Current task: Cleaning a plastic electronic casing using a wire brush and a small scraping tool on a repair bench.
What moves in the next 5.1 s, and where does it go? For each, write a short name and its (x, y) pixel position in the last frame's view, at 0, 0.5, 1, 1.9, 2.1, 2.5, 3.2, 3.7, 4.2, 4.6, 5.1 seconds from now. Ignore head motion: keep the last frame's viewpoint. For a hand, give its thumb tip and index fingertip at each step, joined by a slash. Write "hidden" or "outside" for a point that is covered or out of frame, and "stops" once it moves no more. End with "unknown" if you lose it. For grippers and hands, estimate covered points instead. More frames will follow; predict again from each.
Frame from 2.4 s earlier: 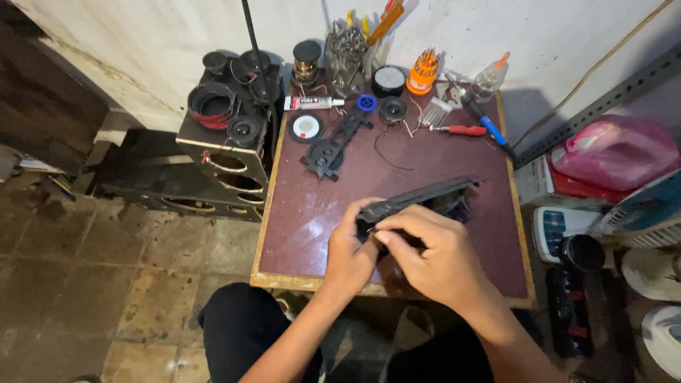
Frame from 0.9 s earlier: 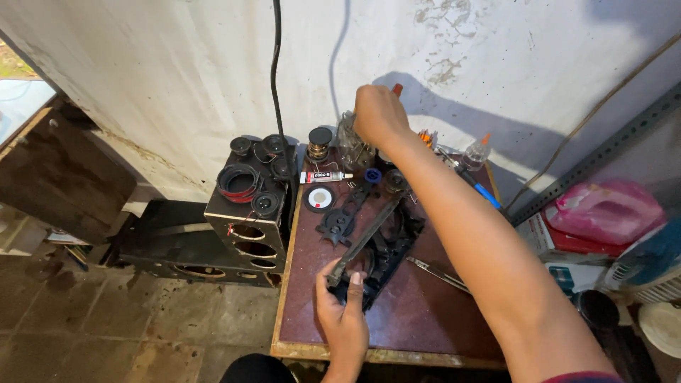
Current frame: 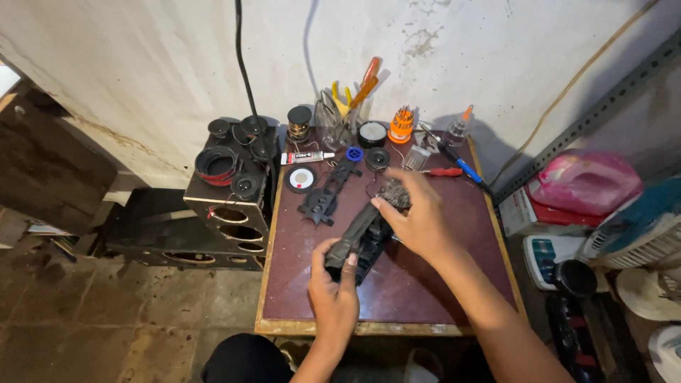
black plastic casing: (364, 236) (368, 234) (366, 235) (366, 230) (368, 229) (364, 229) (363, 234) (362, 236) (370, 238) (369, 238) (377, 228)
steel wool scrubber: (394, 195) (407, 194) (386, 207) (389, 225) (373, 233) (382, 228) (384, 209) (403, 240) (420, 225) (419, 241) (347, 272)
left hand: (350, 255)/(341, 243) (350, 254)/(340, 242) (353, 259)/(343, 242) (357, 261)/(347, 244) (354, 264)/(346, 243) (353, 256)/(342, 242) (353, 259)/(344, 243) (349, 255)/(341, 240) (321, 253)/(340, 225) (323, 253)/(340, 225) (338, 287)/(345, 235)
right hand: (377, 199)/(387, 173) (396, 193)/(404, 174) (382, 215)/(377, 198) (384, 236)/(373, 218) (376, 238)/(366, 224) (372, 238)/(374, 224) (376, 220)/(383, 200) (416, 222)/(385, 217) (455, 201)/(410, 204) (423, 247)/(410, 229) (336, 284)/(335, 257)

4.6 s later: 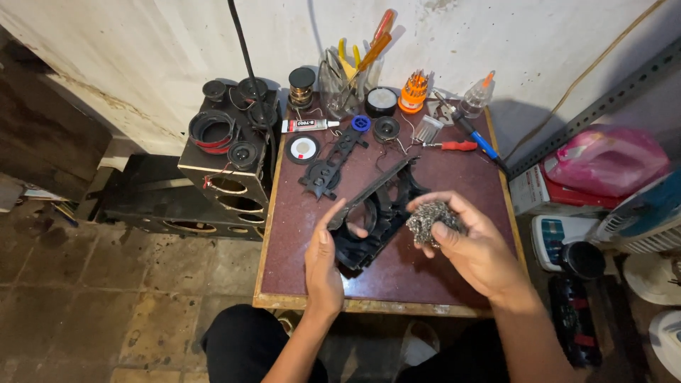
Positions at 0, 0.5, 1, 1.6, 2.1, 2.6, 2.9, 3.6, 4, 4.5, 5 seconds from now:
black plastic casing: (375, 215) (383, 205) (376, 206) (378, 214) (376, 217) (373, 217) (374, 216) (387, 217) (387, 216) (342, 205) (332, 206)
steel wool scrubber: (432, 222) (351, 256) (380, 229) (426, 233) (381, 220) (388, 199) (383, 205) (474, 179) (489, 168) (454, 167) (408, 162)
left hand: (324, 229)/(343, 200) (339, 267)/(349, 210) (334, 238)/(349, 208) (334, 233)/(349, 205) (328, 235)/(351, 206) (332, 234)/(353, 207) (339, 240)/(355, 210) (340, 241)/(354, 209) (338, 241)/(351, 210) (298, 261)/(291, 225) (272, 276)/(266, 237)
right hand: (433, 227)/(419, 206) (337, 264)/(336, 235) (366, 231)/(374, 200) (440, 237)/(418, 212) (371, 220)/(362, 204) (391, 203)/(378, 195) (396, 215)/(378, 204) (466, 172)/(461, 148) (483, 167)/(480, 143) (452, 165)/(457, 152) (378, 181)/(374, 172)

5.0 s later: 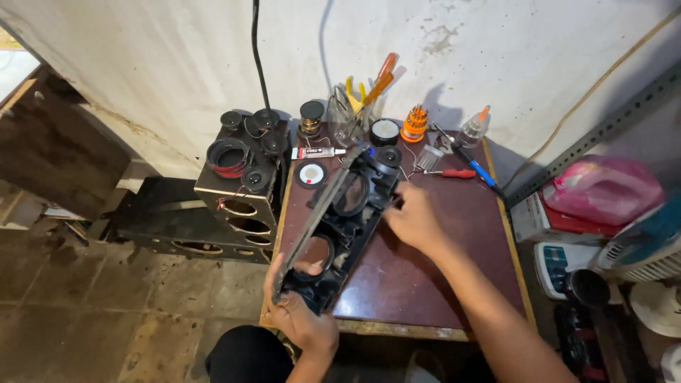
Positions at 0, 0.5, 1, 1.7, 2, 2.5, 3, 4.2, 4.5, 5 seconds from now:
black plastic casing: (338, 229) (369, 261) (382, 279) (383, 285) (381, 290) (347, 287) (360, 279) (371, 275) stops
steel wool scrubber: (410, 189) (373, 184) stops
slim metal utility knife: (455, 254) (455, 254) (455, 254) (455, 254) (455, 254) (455, 254) (441, 242) (482, 250) (480, 248) (475, 248)
left hand: (282, 293)/(277, 256) (324, 341)/(326, 305) (334, 348)/(340, 324) (330, 354)/(335, 323) (329, 363)/(334, 324) (288, 338)/(301, 302) (300, 304)/(320, 267) (322, 307)/(344, 277) stops
right hand: (382, 206)/(379, 197) (426, 230)/(421, 219) (415, 259)/(411, 250) (425, 253)/(406, 258) (422, 250)/(412, 259) (441, 239)/(435, 251) (420, 244)/(426, 239) (429, 246)/(427, 242) (426, 245)/(425, 239) (425, 246)/(422, 239)

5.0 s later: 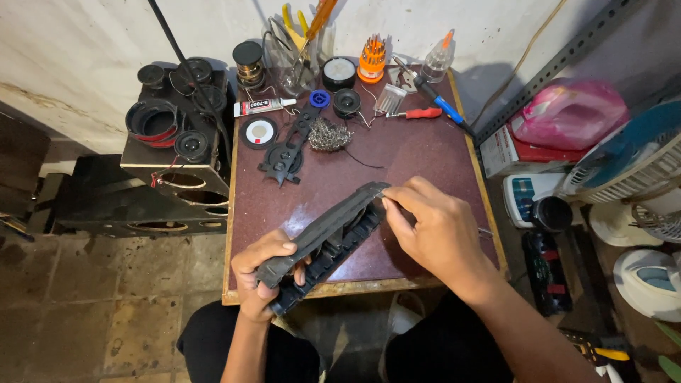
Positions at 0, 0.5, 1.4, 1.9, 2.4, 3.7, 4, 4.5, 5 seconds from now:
black plastic casing: (325, 243) (325, 243) (324, 242) (325, 242) (327, 244) (324, 243) (328, 243) (357, 251) (350, 259)
slim metal utility knife: (428, 212) (428, 213) (429, 212) (431, 213) (433, 211) (412, 198) (416, 195) (404, 266) (387, 251)
left hand: (269, 287)/(295, 250) (267, 286)/(295, 248) (271, 284)/(296, 248) (273, 284)/(298, 248) (268, 289)/(297, 250) (264, 281)/(294, 244) (271, 283)/(297, 245) (330, 324)/(353, 254) (344, 233)/(353, 255)
right hand: (388, 200)/(384, 193) (386, 202)/(381, 186) (386, 202)/(379, 188) (388, 200)/(381, 190) (386, 200)/(379, 188) (379, 200)/(370, 188) (393, 192)/(387, 181) (368, 211)/(378, 228) (352, 253)/(361, 267)

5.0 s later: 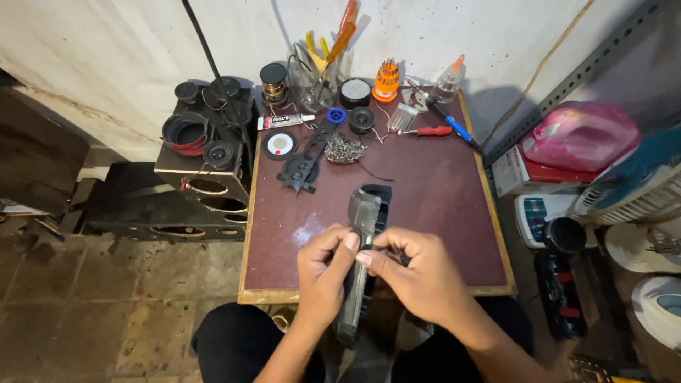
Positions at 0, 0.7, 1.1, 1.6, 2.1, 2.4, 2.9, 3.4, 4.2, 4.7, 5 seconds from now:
black plastic casing: (360, 261) (365, 274) (364, 274) (366, 273) (369, 276) (370, 277) (369, 279) (370, 281) (375, 284) stops
slim metal utility knife: (394, 255) (393, 287) (399, 319) (402, 319) (406, 319) (407, 319) (388, 257) (415, 262) (407, 258) (410, 258) (412, 259)
left hand: (355, 236)/(362, 258) (352, 255)/(358, 276) (354, 251)/(359, 275) (355, 248)/(360, 273) (359, 250)/(367, 272) (360, 248)/(364, 274) (363, 248)/(362, 276) (367, 247)/(366, 276) (369, 244)/(385, 272) stops
right hand: (361, 255)/(369, 269) (378, 269)/(368, 257) (379, 266)/(365, 254) (378, 263)/(365, 253) (383, 258)/(370, 258) (381, 256)/(371, 258) (385, 256)/(375, 262) (386, 249)/(391, 259) (387, 248)/(393, 257) (394, 250)/(391, 253) (399, 250)/(397, 251)

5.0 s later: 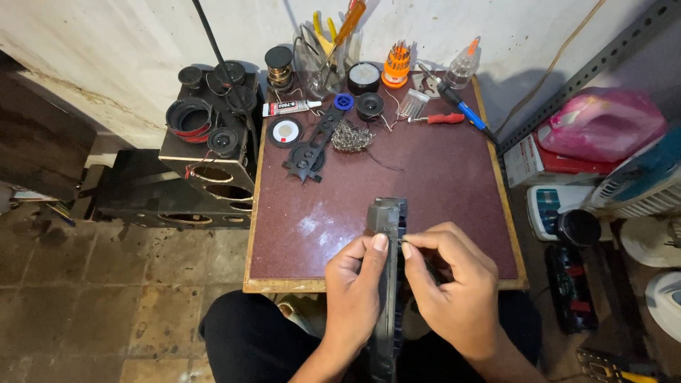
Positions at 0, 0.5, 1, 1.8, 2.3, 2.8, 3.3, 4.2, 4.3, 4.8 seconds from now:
black plastic casing: (388, 279) (387, 279) (390, 279) (393, 279) (396, 281) (398, 278) (400, 276) (402, 275) (402, 276) (394, 279)
slim metal utility knife: (424, 253) (424, 254) (429, 263) (425, 252) (428, 249) (446, 248) (444, 259) (447, 257) (446, 258) (454, 248)
left hand: (381, 238)/(389, 265) (381, 241)/(383, 268) (391, 247)/(393, 269) (387, 240)/(390, 269) (393, 240)/(390, 272) (389, 245)/(394, 271) (385, 244)/(380, 274) (400, 253)/(399, 274) (401, 252)/(401, 274) (390, 243)/(388, 277)
right hand: (410, 243)/(407, 244) (406, 244)/(408, 241) (409, 244)/(413, 256) (414, 251)/(414, 255) (415, 247)/(411, 251) (437, 237)/(429, 235) (425, 250)/(409, 248) (420, 247)/(418, 261) (420, 245)/(419, 260) (428, 232)/(420, 239)

